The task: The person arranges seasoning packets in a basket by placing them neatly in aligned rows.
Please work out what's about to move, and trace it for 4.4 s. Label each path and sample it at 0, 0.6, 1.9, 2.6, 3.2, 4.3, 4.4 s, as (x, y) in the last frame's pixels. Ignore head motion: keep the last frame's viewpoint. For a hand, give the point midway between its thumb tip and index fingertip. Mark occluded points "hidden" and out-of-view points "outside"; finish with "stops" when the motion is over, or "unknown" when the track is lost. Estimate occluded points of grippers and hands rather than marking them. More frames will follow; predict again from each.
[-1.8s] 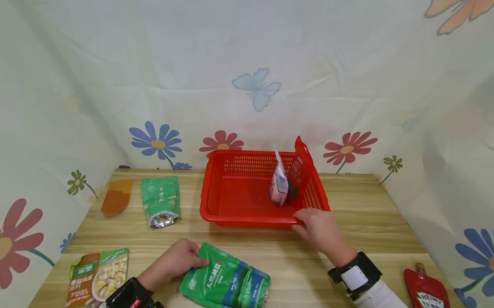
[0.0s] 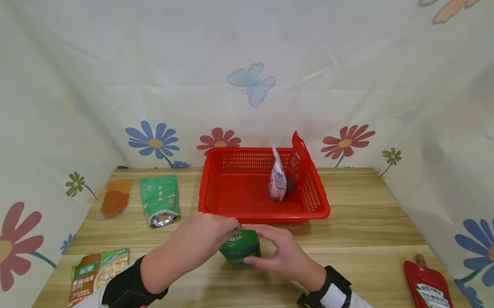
green and blue salt pouch: (240, 245) (245, 241) (243, 208) (244, 195) (240, 198) (243, 181) (245, 181)
left hand: (245, 233) (250, 222) (253, 215) (259, 201) (244, 198) (253, 167) (255, 166)
right hand: (249, 241) (240, 242) (248, 233) (244, 219) (238, 217) (287, 218) (289, 217)

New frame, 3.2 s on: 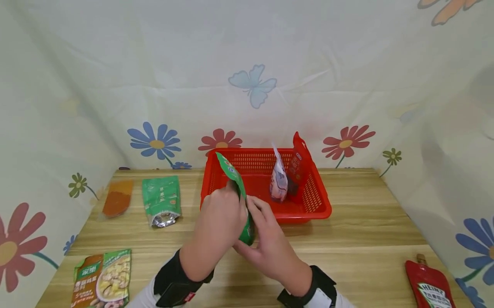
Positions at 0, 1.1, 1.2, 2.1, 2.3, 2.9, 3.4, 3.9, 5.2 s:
green and blue salt pouch: (242, 198) (245, 182) (246, 181) (259, 179) (261, 179) (264, 181) (264, 183) hidden (263, 180)
left hand: (246, 198) (254, 167) (257, 167) (268, 165) (268, 164) (271, 167) (274, 175) unknown
right hand: (240, 217) (289, 218) stops

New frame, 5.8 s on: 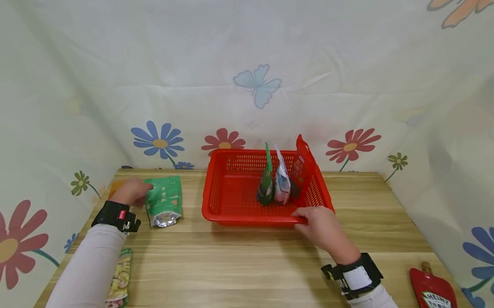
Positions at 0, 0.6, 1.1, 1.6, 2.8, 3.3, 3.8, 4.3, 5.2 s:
green pouch with silver bottom: (164, 201) (165, 201) (165, 200) (165, 198) (168, 189) (184, 188) (215, 202) (239, 214) (247, 201)
left hand: (157, 191) (157, 191) (159, 193) (161, 183) (173, 176) (190, 175) (219, 184) (241, 194) (225, 179)
right hand: (294, 220) (294, 220) (294, 220) (294, 220) (287, 220) (277, 216) (241, 218) (234, 220) (240, 206)

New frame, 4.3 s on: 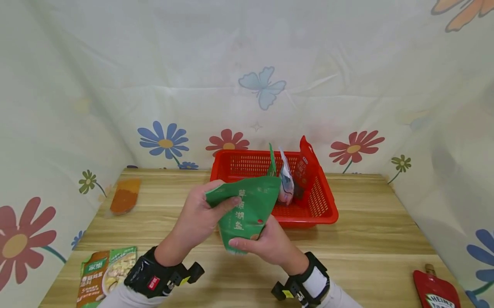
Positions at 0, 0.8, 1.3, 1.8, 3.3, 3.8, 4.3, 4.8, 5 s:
green pouch with silver bottom: (246, 210) (252, 198) (251, 187) (243, 185) (250, 176) (250, 178) (252, 181) stops
left hand: (245, 194) (230, 178) (257, 193) (263, 193) (257, 167) (257, 166) (262, 170) (263, 173) (263, 174)
right hand: (238, 219) (244, 206) (247, 204) (240, 206) (299, 219) stops

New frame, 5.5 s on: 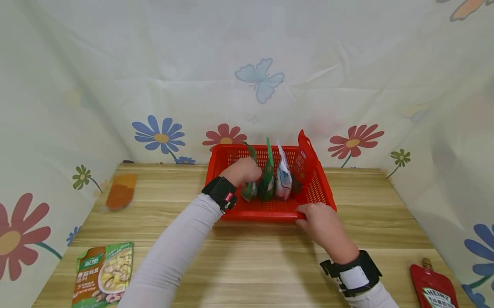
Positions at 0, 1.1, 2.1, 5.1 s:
left hand: (261, 177) (254, 200) (242, 214) (244, 215)

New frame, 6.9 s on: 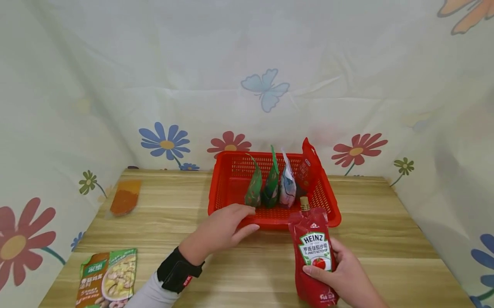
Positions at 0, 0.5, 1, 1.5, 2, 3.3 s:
red Heinz ketchup pouch: (313, 255) (283, 254) (278, 251) (272, 247) (277, 226) (270, 188)
left hand: (261, 220) (283, 216) (283, 219) (278, 217) (268, 194) (283, 185)
right hand: (311, 247) (282, 247) (275, 248) (267, 251) (271, 228) (262, 205)

